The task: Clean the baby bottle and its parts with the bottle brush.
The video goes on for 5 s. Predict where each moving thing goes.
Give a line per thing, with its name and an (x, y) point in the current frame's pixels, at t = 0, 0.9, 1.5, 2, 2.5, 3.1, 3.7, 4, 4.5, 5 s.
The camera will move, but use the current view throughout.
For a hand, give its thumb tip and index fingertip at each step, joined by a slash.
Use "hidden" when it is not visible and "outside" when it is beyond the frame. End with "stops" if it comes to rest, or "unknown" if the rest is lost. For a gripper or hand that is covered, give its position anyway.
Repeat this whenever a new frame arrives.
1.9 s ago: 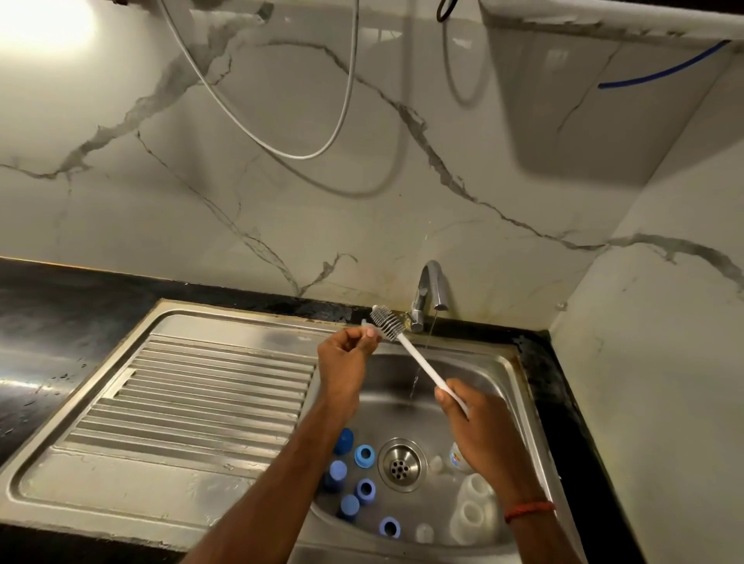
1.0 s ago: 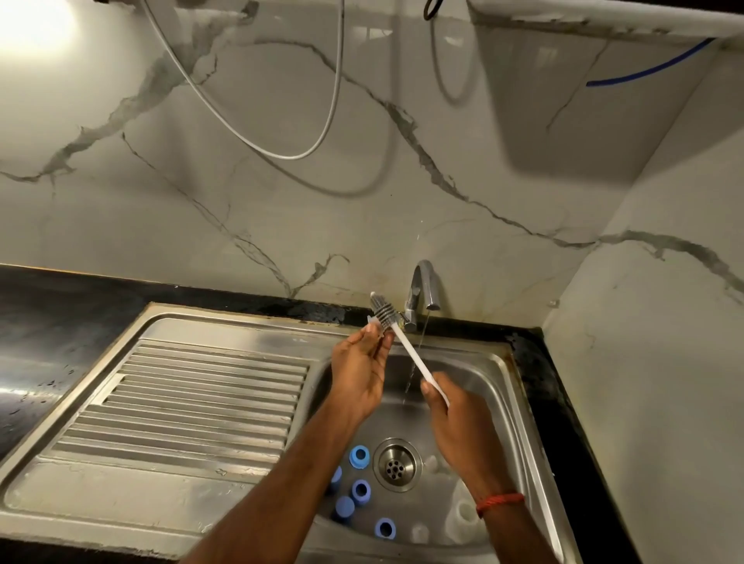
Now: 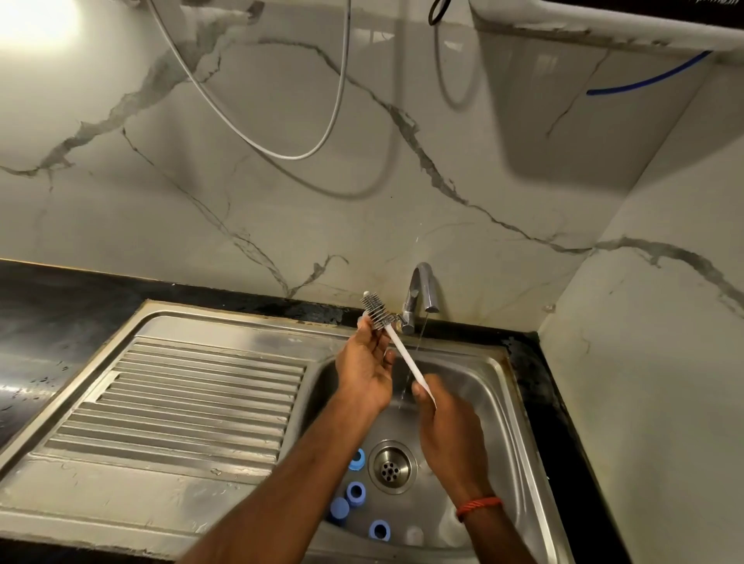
white and grey bottle brush: (415, 371) (423, 379) (428, 402) (464, 416) (470, 420) (488, 444) (458, 411) (453, 398) (453, 388) (453, 385)
clear bottle nipple: (367, 321) (364, 334) (361, 345) (368, 382) (405, 442) (414, 471) (422, 496) (426, 507) stops
periwinkle blue screw ring: (356, 493) (356, 493) (356, 493) (356, 493) (356, 493) (356, 493) (356, 493) (361, 465) (372, 416) (383, 364)
left hand: (370, 321)/(381, 315) (362, 329)/(378, 333) (353, 342)/(368, 354) (370, 387)/(367, 392) (414, 458)/(404, 440) (421, 501)/(425, 490) (387, 470)/(382, 456) (357, 484)/(355, 460) (377, 458)/(372, 445) (375, 359)/(394, 366)
right hand: (417, 385)/(414, 394) (428, 393)/(428, 409) (431, 414)/(434, 433) (459, 426)/(461, 434) (471, 435)/(471, 440) (486, 455)/(487, 458) (467, 421)/(461, 420) (461, 409)/(453, 407) (462, 402)/(455, 399) (464, 400)/(456, 400)

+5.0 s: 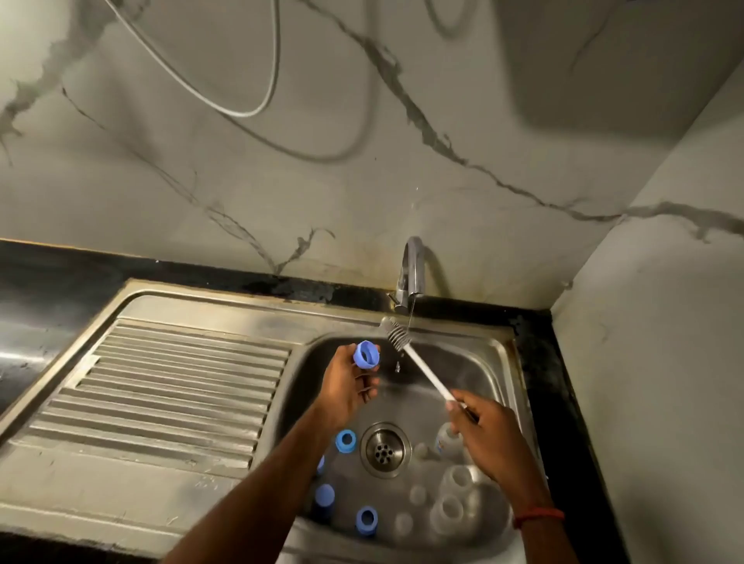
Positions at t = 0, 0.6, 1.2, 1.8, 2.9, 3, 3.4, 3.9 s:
white and grey bottle brush: (438, 384) (414, 416) (399, 409) (394, 387) (399, 394) (405, 399) (436, 378) (370, 397)
periwinkle blue screw ring: (366, 355) (356, 365) (346, 345) (346, 343) (340, 346) (321, 344) (313, 366) (327, 359)
left hand: (356, 350)/(378, 357) (347, 345)/(365, 365) (334, 326)/(355, 346) (346, 346)/(350, 331) (340, 345)/(346, 332) (323, 340)/(327, 326) (321, 350)/(315, 349) (311, 339)/(336, 337)
right hand: (449, 402)/(441, 402) (426, 424)/(418, 401) (408, 422)/(402, 414) (399, 404)/(395, 387) (402, 409)/(391, 407) (415, 416)/(410, 424) (439, 392)/(433, 403) (375, 411)/(366, 402)

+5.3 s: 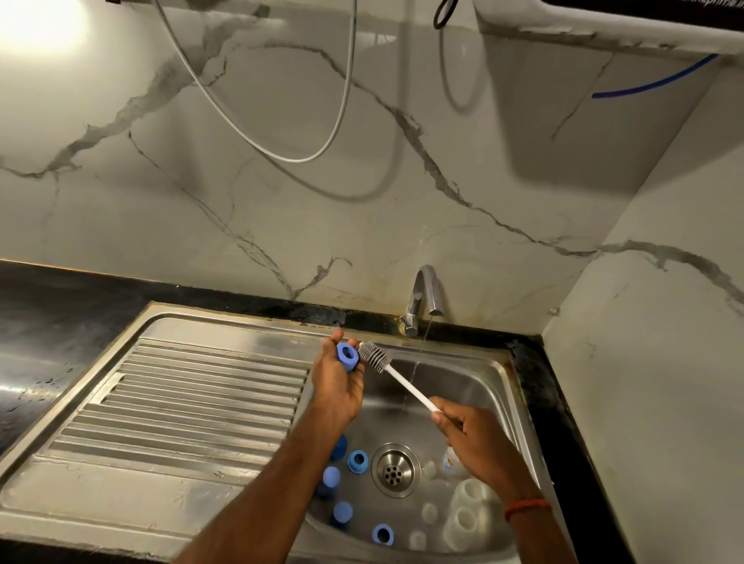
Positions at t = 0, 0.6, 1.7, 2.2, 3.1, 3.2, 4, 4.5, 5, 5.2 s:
white and grey bottle brush: (424, 400) (455, 370) (397, 395) (405, 388) (394, 379) (390, 377) (390, 389) (380, 379) (369, 404) (371, 423)
periwinkle blue screw ring: (346, 355) (345, 363) (337, 354) (328, 347) (361, 357) (358, 352) (346, 351) (342, 357) (341, 370) (341, 369)
left hand: (336, 339)/(348, 334) (340, 352)/(351, 344) (330, 343)/(343, 336) (321, 334)/(334, 334) (347, 340)/(365, 341) (346, 338)/(363, 340) (332, 341)/(348, 340) (329, 330)/(344, 347) (322, 346)/(344, 355) (308, 336)/(325, 346)
right hand: (435, 413)/(426, 410) (460, 384)/(452, 385) (405, 406)/(393, 394) (415, 402)/(405, 387) (398, 387)/(392, 377) (393, 387)/(389, 373) (394, 400)/(388, 394) (386, 389)/(386, 403) (371, 415)/(371, 437) (379, 432)/(375, 454)

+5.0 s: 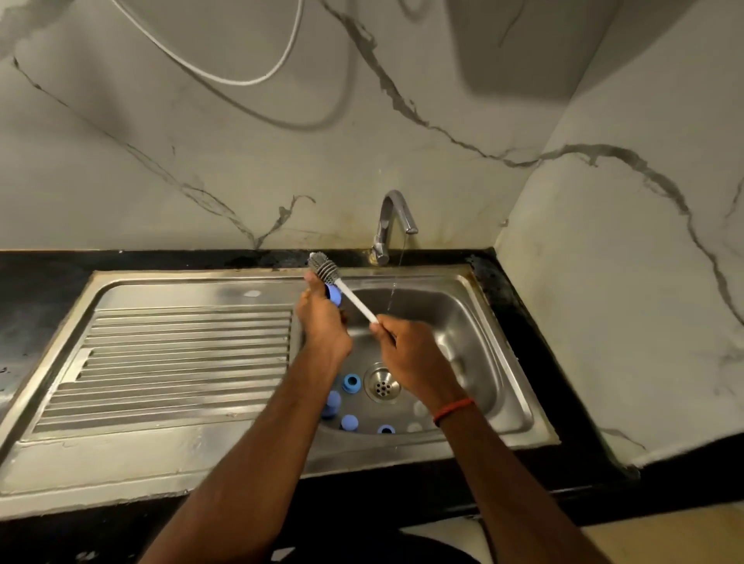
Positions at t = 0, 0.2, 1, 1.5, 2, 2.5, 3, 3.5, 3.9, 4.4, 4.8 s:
white and grey bottle brush: (369, 315) (374, 330) (410, 330) (408, 319) (419, 296) (413, 309) (404, 297) (403, 294) (431, 299) (440, 318) (434, 307)
periwinkle blue screw ring: (334, 294) (334, 293) (336, 288) (345, 290) (356, 276) (355, 287) (366, 277) (366, 276) (374, 293) (378, 343) (379, 383)
left hand: (312, 275)/(334, 280) (296, 268)/(314, 275) (321, 267)/(337, 278) (332, 279)/(343, 278) (341, 266)/(351, 268) (347, 271)/(354, 273) (349, 261)/(360, 266) (348, 263)/(362, 264) (365, 277)/(367, 285) (380, 352)/(378, 339) (384, 386)/(377, 375)
right hand: (372, 324)/(376, 342) (382, 337)/(383, 354) (419, 337)/(416, 349) (417, 320)/(418, 330) (426, 296)/(424, 300) (421, 312)/(415, 316) (411, 304)/(407, 315) (413, 302)/(409, 313) (437, 305)/(435, 315) (447, 327)/(433, 319) (440, 315)/(430, 305)

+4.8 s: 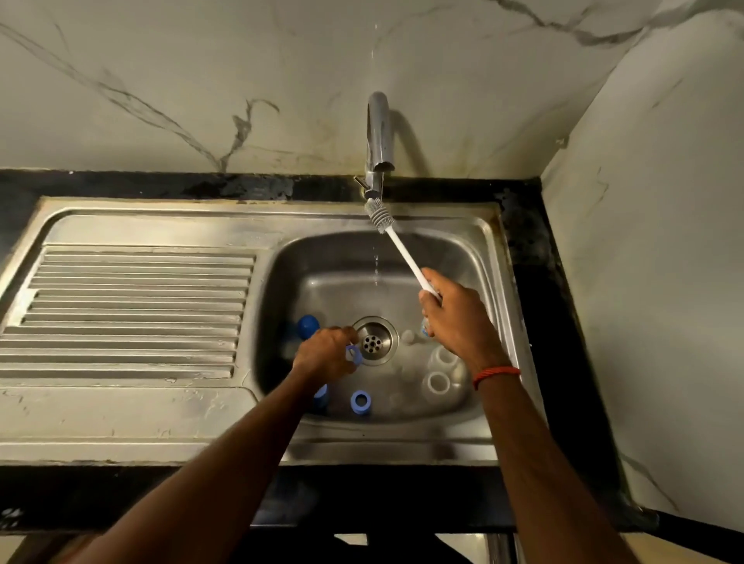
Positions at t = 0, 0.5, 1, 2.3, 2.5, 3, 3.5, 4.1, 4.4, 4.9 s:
white and grey bottle brush: (421, 278) (424, 292) (429, 271) (392, 288) (383, 287) (403, 301) (388, 280) (369, 295) (356, 281) (351, 272)
periwinkle blue screw ring: (352, 354) (355, 370) (345, 375) stops
periwinkle blue bottle cap: (300, 362) (300, 362) hidden (329, 262) (330, 255) (311, 236) (301, 235) (308, 256) (291, 258) (286, 240)
left hand: (360, 357)/(355, 340) (351, 364)/(352, 348) (311, 351)/(311, 335) (319, 255)/(326, 242) (319, 244)/(331, 238) (293, 228)/(308, 227) (287, 232)/(294, 223) (292, 251)/(309, 247) (270, 215)/(284, 233) (280, 213)/(284, 220)
right hand: (426, 290)/(416, 274) (423, 300)/(419, 295) (433, 282)/(428, 273) (403, 299)/(393, 302) (391, 301)/(384, 312) (404, 305)/(404, 285) (396, 283)/(387, 258) (376, 295)/(372, 282) (383, 303)/(362, 278) (365, 272)/(366, 268)

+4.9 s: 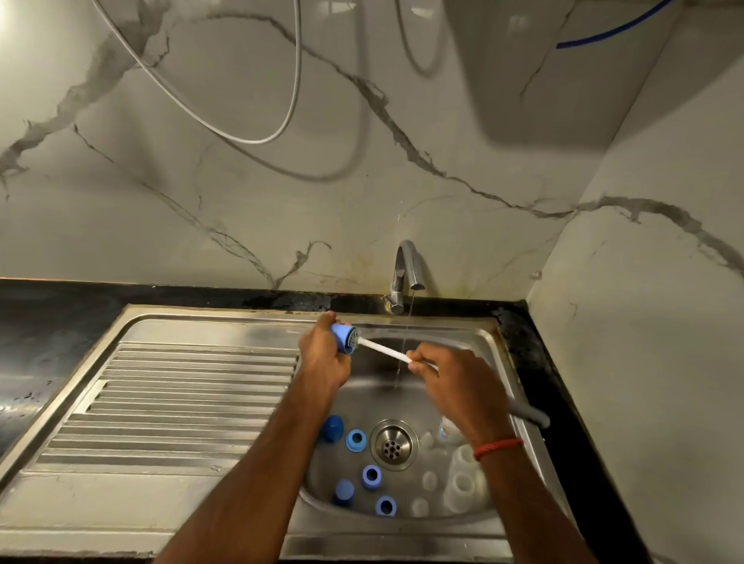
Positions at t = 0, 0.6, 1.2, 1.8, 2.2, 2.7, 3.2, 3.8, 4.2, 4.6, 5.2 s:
white and grey bottle brush: (401, 357) (414, 361) (418, 370) (454, 338) (412, 354) (412, 364) (410, 352) (413, 351) (428, 362) (428, 377) (430, 366)
periwinkle blue bottle cap: (343, 337) (349, 347) (342, 353) (350, 344) (354, 334) (343, 332) (356, 333) (361, 338) (369, 345) (371, 355) (372, 348)
left hand: (340, 317)/(342, 322) (338, 323)/(347, 333) (327, 328)/(339, 339) (345, 329)/(351, 337) (343, 321)/(358, 324) (336, 323)/(354, 325) (345, 312)/(362, 324) (339, 318)/(368, 330) (366, 316)/(368, 331) (358, 332)/(369, 340) (355, 326)/(374, 334)
right hand: (412, 356)/(411, 355) (424, 362)/(425, 358) (425, 374)/(425, 374) (461, 345)/(458, 346) (420, 363)/(412, 350) (420, 369)/(412, 357) (418, 358)/(412, 344) (422, 361)/(414, 348) (434, 374)/(428, 358) (439, 385)/(429, 372) (440, 375)/(430, 362)

